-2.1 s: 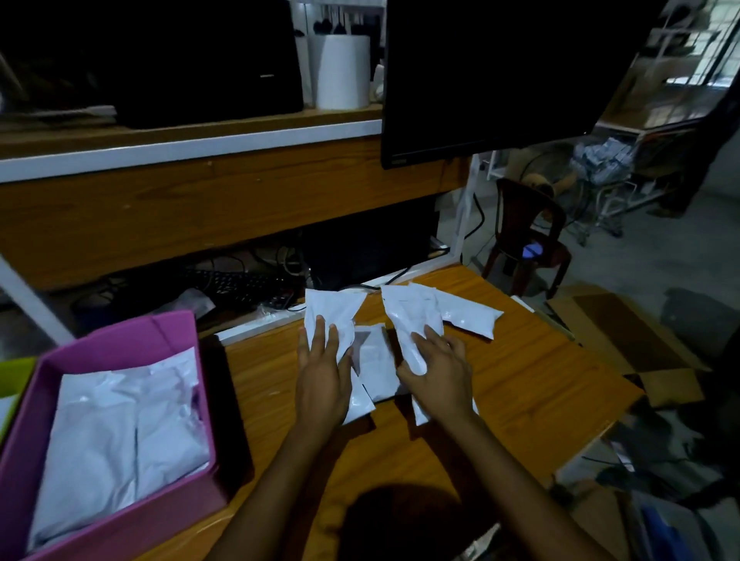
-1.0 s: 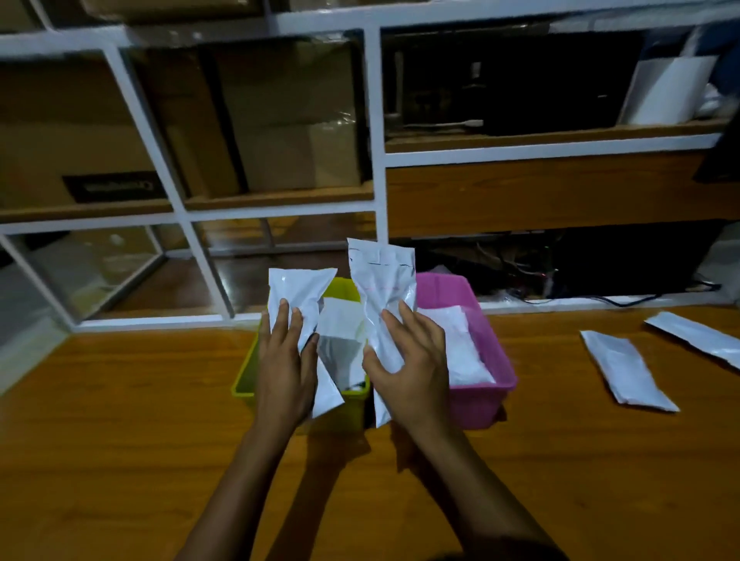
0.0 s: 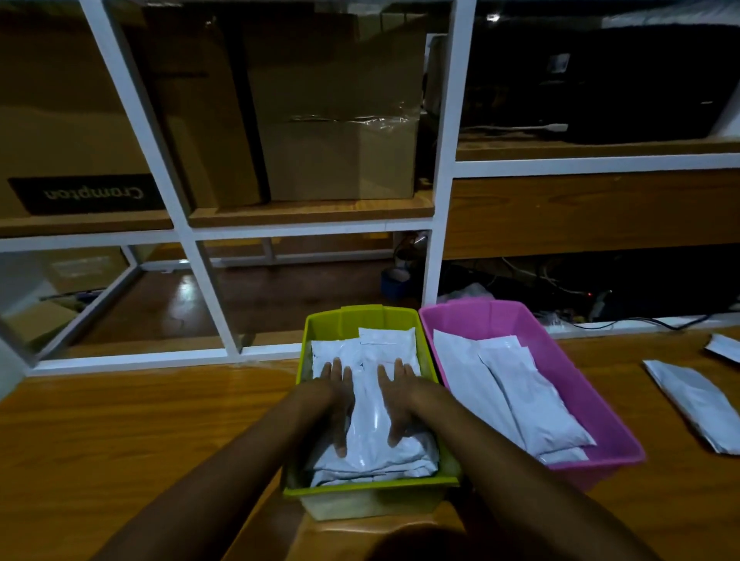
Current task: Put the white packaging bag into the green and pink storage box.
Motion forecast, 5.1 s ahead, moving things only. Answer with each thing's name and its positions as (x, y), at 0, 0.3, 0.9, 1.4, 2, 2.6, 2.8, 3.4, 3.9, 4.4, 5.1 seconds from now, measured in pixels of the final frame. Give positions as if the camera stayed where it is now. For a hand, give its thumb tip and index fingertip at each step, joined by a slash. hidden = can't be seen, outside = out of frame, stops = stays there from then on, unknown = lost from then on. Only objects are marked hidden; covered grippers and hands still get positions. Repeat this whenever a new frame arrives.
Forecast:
white packaging bag: (334, 403) (334, 404) (313, 400) stops
white packaging bag: (698, 405) (698, 405) (698, 405) (698, 405) (698, 405) (706, 411) (683, 411) (678, 413) (697, 417) (733, 414) (662, 499)
long white packaging bag: (727, 348) (727, 348) (727, 348) (727, 348) (727, 348) (732, 378) (711, 383) (698, 403) (718, 434) outside (648, 415)
left hand: (338, 445)/(346, 361) (339, 441)/(345, 364) (423, 382)/(402, 320) outside/(715, 443) outside outside/(720, 360) outside/(698, 366) (728, 385)/(686, 368) outside/(712, 378) outside (711, 475)/(680, 424)
right hand: (394, 443)/(381, 360) (391, 443)/(380, 361) (463, 398)/(480, 330) outside outside outside outside outside outside outside outside

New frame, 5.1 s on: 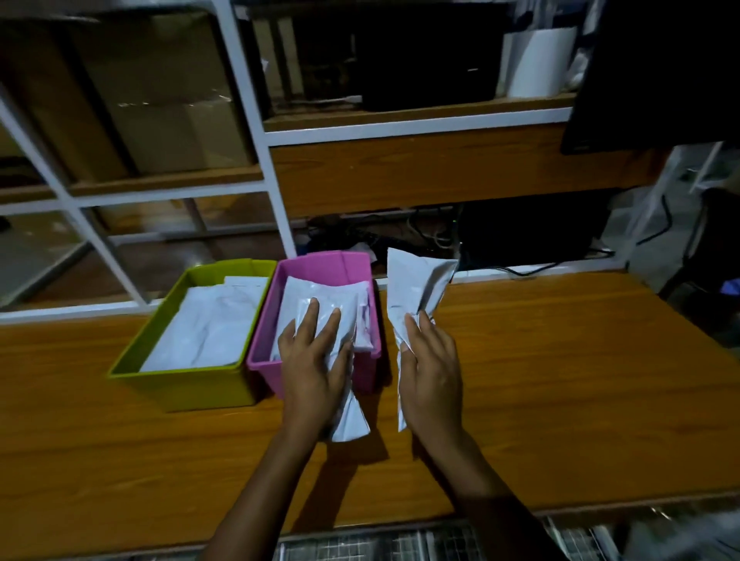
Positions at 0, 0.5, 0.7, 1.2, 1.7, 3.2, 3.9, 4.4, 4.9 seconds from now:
white packaging bag: (333, 365) (289, 309) (294, 305) (297, 318) (301, 327) (138, 350) stops
long white packaging bag: (416, 330) (339, 278) (333, 286) (342, 308) (341, 319) (170, 342) stops
green storage box: (202, 335) (202, 335) (202, 335) (202, 335) (202, 335) (195, 341) (21, 367) outside outside
pink storage box: (318, 324) (318, 324) (318, 324) (318, 324) (318, 324) (286, 333) (75, 353) (18, 350) (27, 353)
left hand: (348, 343)/(339, 312) (299, 286)/(292, 268) (306, 282)/(301, 271) (307, 331)/(310, 286) (306, 352)/(313, 296) (199, 359)/(187, 390) (6, 376)/outside outside outside
right hand: (406, 346)/(409, 315) (327, 279)/(333, 256) (321, 280)/(325, 262) (331, 315)/(327, 279) (337, 346)/(324, 293) (275, 350)/(291, 351) (58, 380)/(91, 383) outside/(30, 374) (85, 332)/(90, 323)

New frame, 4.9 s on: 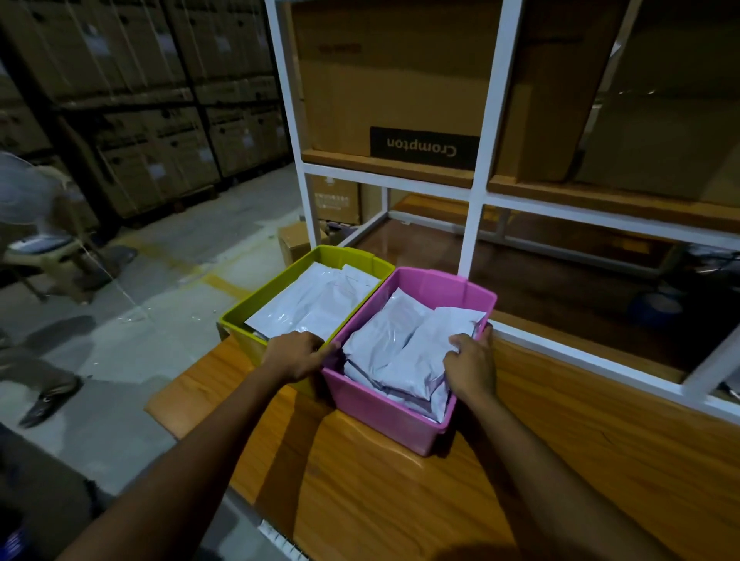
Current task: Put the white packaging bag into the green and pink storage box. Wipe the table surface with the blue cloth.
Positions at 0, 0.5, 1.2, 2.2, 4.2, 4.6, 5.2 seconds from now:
green storage box: (305, 313) (268, 287) (256, 286) (401, 445) hidden hidden hidden
pink storage box: (410, 356) (359, 330) (351, 326) (504, 463) hidden hidden hidden
left hand: (341, 343)/(308, 360) (304, 311)/(280, 328) (302, 310)/(277, 328) outside unknown
right hand: (450, 349)/(451, 338) (399, 324)/(398, 314) (402, 324)/(401, 312) outside unknown

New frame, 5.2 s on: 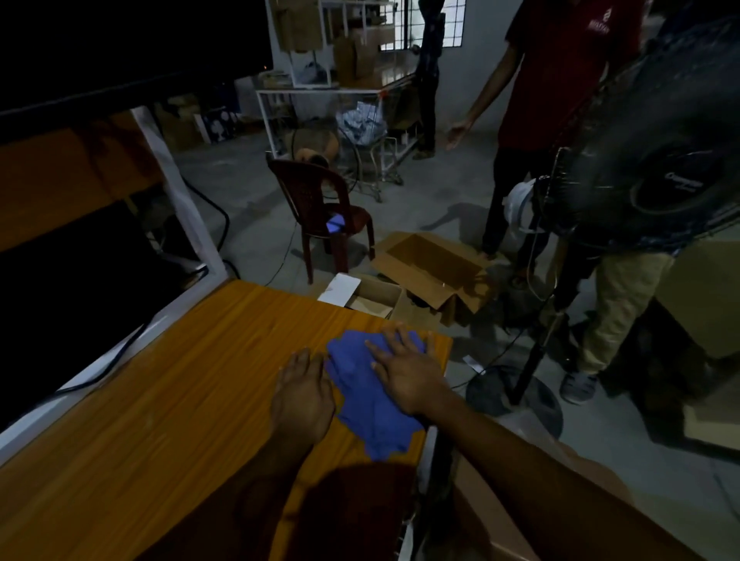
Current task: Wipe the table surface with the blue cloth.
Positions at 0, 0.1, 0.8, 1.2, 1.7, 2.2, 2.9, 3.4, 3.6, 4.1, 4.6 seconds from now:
blue cloth: (376, 387) (395, 365) (325, 375) (263, 331) (197, 359) (152, 394) (167, 437) (208, 494) (341, 412) outside outside
left hand: (325, 371)/(317, 348) (328, 370)/(318, 345) (235, 371)/(218, 346) (183, 360)/(152, 357) (130, 374)/(138, 387) (61, 464)/(36, 455) (37, 479)/(35, 464) (92, 486)/(76, 453) (95, 526)/(72, 480) outside outside
right hand: (370, 359)/(369, 336) (401, 344)/(408, 319) (292, 380)/(301, 341) (228, 332)/(241, 305) (153, 370)/(158, 340) (102, 409)/(116, 366) (126, 464)/(136, 413) (163, 527)/(178, 456) (296, 414)/(323, 371) outside/(267, 500) outside

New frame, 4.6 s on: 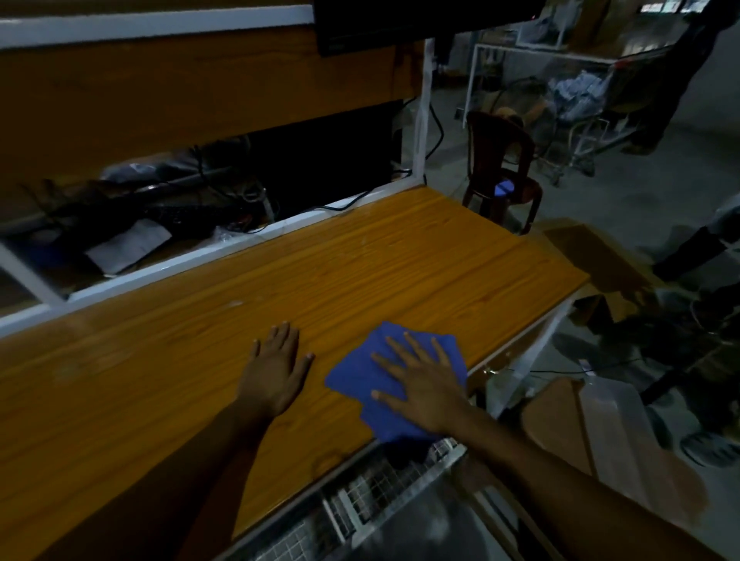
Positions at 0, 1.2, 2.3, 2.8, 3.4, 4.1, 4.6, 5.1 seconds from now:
blue cloth: (399, 381) (343, 277) (223, 292) (230, 280) (249, 329) (304, 411) (276, 450) (170, 453)
left hand: (310, 353)/(294, 325) (248, 268)/(231, 262) (149, 304)/(128, 299) (135, 308)/(125, 301) (158, 357)/(137, 339) (131, 496)/(111, 457) (101, 551)/(62, 518) (30, 522)/(4, 490)
right hand: (378, 393)/(375, 349) (315, 265)/(340, 249) (192, 291)/(202, 268) (194, 277)/(218, 255) (220, 337)/(224, 307) (260, 427)/(278, 377) (221, 472)/(243, 412) (110, 478)/(134, 416)

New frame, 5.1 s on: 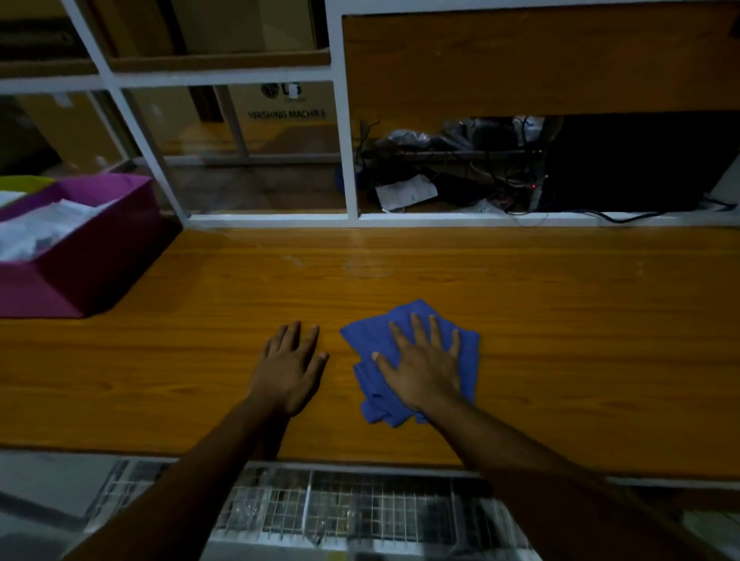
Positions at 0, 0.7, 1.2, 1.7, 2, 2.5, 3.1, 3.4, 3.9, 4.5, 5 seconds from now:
blue cloth: (413, 362) (446, 267) (320, 257) (340, 276) (349, 307) (288, 407) (284, 325) (302, 277) (218, 249) (249, 251) (218, 304)
left hand: (326, 352)/(312, 322) (283, 262)/(269, 247) (273, 256)/(265, 243) (273, 263)/(263, 250) (263, 307)/(253, 285) (160, 370)/(159, 348) (177, 327)/(167, 306) (177, 280)/(166, 270) (163, 279)/(148, 267) (155, 296)/(145, 283) (56, 349)/(44, 358)
right hand: (375, 353)/(396, 319) (418, 251)/(446, 244) (295, 253)/(306, 237) (312, 274)/(323, 252) (315, 303)/(332, 278) (237, 407)/(270, 361) (244, 322)/(271, 295) (268, 267)/(296, 252) (193, 244)/(201, 231) (221, 250)/(233, 235) (180, 307)/(196, 284)

